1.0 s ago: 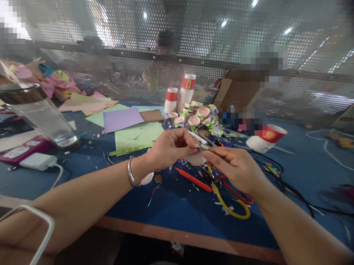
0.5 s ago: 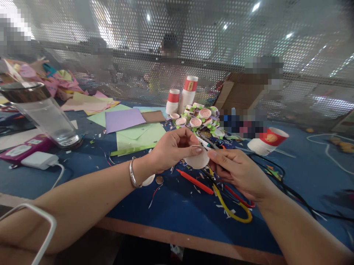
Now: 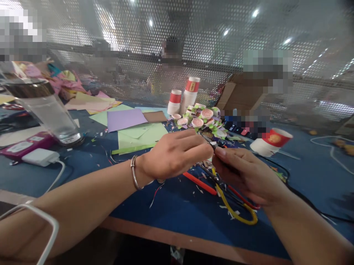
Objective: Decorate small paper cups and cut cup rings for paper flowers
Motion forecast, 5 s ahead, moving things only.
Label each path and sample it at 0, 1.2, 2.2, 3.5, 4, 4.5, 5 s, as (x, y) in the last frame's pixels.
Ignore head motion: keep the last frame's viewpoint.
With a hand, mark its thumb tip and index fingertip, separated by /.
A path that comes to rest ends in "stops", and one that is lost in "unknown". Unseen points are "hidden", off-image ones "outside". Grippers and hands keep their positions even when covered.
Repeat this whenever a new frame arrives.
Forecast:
white paper cup base: (210, 155) (208, 153) (209, 156) (205, 157) (207, 154) (212, 149) (205, 143)
small metal snips: (212, 144) (212, 144) (215, 146) (216, 146) (219, 146) (225, 144) (217, 146)
left hand: (204, 154)/(207, 158) (203, 153)/(206, 154) (210, 157)/(207, 156) (213, 149)/(205, 147) (210, 146)/(204, 144) (218, 162)/(217, 139) (212, 158)/(210, 132)
right hand: (214, 147)/(224, 175) (212, 153)/(224, 167) (214, 153)/(224, 169) (212, 151)/(217, 162) (215, 149)/(221, 160) (222, 146)/(222, 157) (217, 147)/(218, 160)

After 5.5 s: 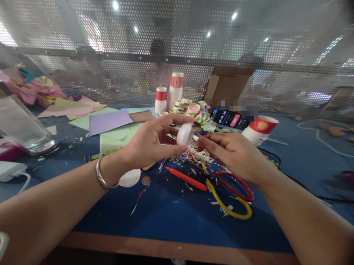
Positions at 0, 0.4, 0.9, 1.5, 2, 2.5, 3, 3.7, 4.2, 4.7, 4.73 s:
white paper cup base: (185, 135) (184, 136) (179, 134) (181, 139) (179, 145) (183, 150) (185, 152) (183, 150) (184, 153) (188, 155) (189, 155)
small metal snips: (199, 137) (200, 138) (198, 138) (201, 137) (198, 138) (196, 136) (198, 133) (199, 134) (199, 135) (205, 135) (205, 135)
left hand: (191, 150)/(194, 124) (188, 152)/(195, 123) (181, 143)/(189, 122) (189, 143)/(185, 128) (187, 142)/(180, 131) (191, 148)/(185, 136) (193, 148)/(189, 140) (192, 146)/(186, 140) (193, 150)/(190, 141) (199, 152)/(192, 143) (200, 152)/(192, 143)
right hand: (196, 139)/(201, 155) (197, 140)/(204, 157) (196, 143)/(205, 159) (196, 143)/(215, 156) (193, 146)/(209, 156) (193, 142)/(203, 151) (193, 143)/(197, 149) (197, 141)/(199, 147) (195, 147)/(198, 150) (201, 148)/(204, 150) (201, 148)/(204, 150)

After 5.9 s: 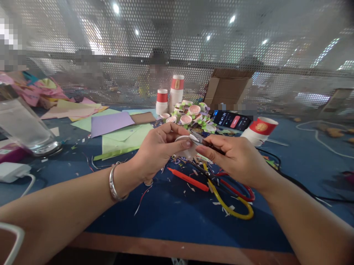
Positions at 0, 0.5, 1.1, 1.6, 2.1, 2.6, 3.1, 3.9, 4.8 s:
left hand: (195, 142)/(187, 136) (196, 141)/(187, 138) (201, 141)/(187, 138) (200, 142)/(186, 138) (194, 138)/(182, 128) (194, 142)/(184, 127) (196, 140)/(186, 127) (199, 143)/(188, 128) (195, 142)/(186, 138)
right hand: (196, 148)/(209, 158) (197, 148)/(211, 160) (198, 146)/(219, 161) (197, 145)/(219, 162) (198, 143)/(216, 158) (195, 149)/(202, 162) (196, 148)/(205, 162) (197, 150)/(213, 164) (201, 148)/(217, 164)

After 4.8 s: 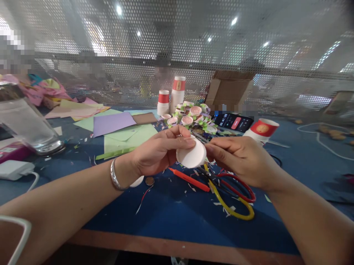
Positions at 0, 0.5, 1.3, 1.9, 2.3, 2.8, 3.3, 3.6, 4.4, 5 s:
white paper cup base: (191, 153) (179, 164) (174, 160) stops
white paper cup base: (137, 180) (137, 180) (137, 180) (185, 150) (188, 147) (191, 145) (185, 135) stops
left hand: (197, 142)/(187, 139) (187, 154)/(188, 153) (134, 167)/(137, 171) (182, 143)/(185, 141) (197, 149)/(195, 139) (196, 160)/(195, 137) (191, 151)/(184, 129) (193, 153)/(186, 130) (192, 153)/(189, 128) (190, 151)/(191, 128)
right hand: (202, 148)/(218, 165) (202, 139)/(210, 154) (191, 149)/(210, 159) (193, 146)/(200, 153) (196, 142)/(201, 148) (197, 141)/(201, 147) (201, 135)/(202, 148) (201, 137)/(204, 150) (197, 140)/(204, 157) (198, 141)/(206, 159)

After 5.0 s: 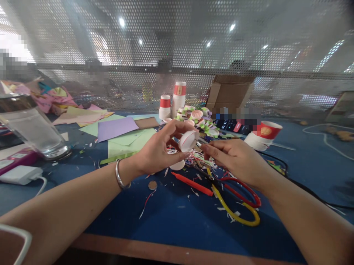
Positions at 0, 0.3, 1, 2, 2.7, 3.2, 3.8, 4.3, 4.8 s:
white paper cup base: (189, 141) (188, 142) (188, 143) (188, 141) (189, 143) (188, 143) (186, 140) (196, 151) (190, 157)
small metal snips: (202, 142) (202, 142) (202, 141) (201, 144) (202, 144) (202, 145) (202, 144) (208, 138) (200, 144)
left hand: (192, 155)/(192, 132) (189, 157)/(197, 133) (189, 157)/(196, 133) (191, 155)/(195, 132) (193, 156)/(197, 133) (192, 157)/(195, 133) (191, 157)/(188, 130) (205, 168)/(197, 142) (195, 159)/(198, 153)
right hand: (199, 146)/(208, 163) (199, 146)/(206, 163) (200, 145)/(212, 163) (197, 148)/(208, 164) (200, 148)/(211, 165) (199, 149)/(214, 165) (201, 148)/(216, 163) (198, 150)/(204, 153) (197, 156)/(202, 159)

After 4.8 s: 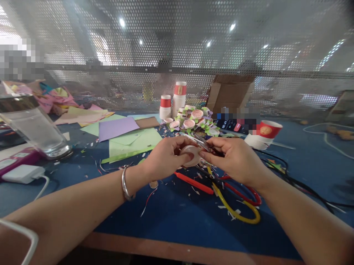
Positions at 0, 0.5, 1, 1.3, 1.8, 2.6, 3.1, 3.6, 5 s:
white paper cup base: (190, 155) (191, 157) (193, 155) (189, 149) (191, 147) (191, 150) (190, 149) (184, 143) (187, 139)
small metal snips: (200, 143) (204, 141) (213, 139) (204, 137) (201, 140) (204, 142) (203, 141) (199, 141) (199, 142)
left hand: (195, 158)/(198, 152) (199, 158)/(200, 153) (199, 155)/(200, 147) (195, 147)/(189, 137) (194, 143)/(187, 138) (196, 146)/(188, 143) (196, 143)/(186, 138) (189, 148)/(181, 133) (187, 141)/(201, 130)
right hand: (197, 154)/(203, 157) (200, 156)/(206, 160) (202, 149)/(206, 153) (204, 143)/(209, 153) (201, 145)/(211, 161) (201, 149)/(214, 163) (201, 142)/(215, 160) (200, 141)/(208, 156) (195, 148)/(204, 164)

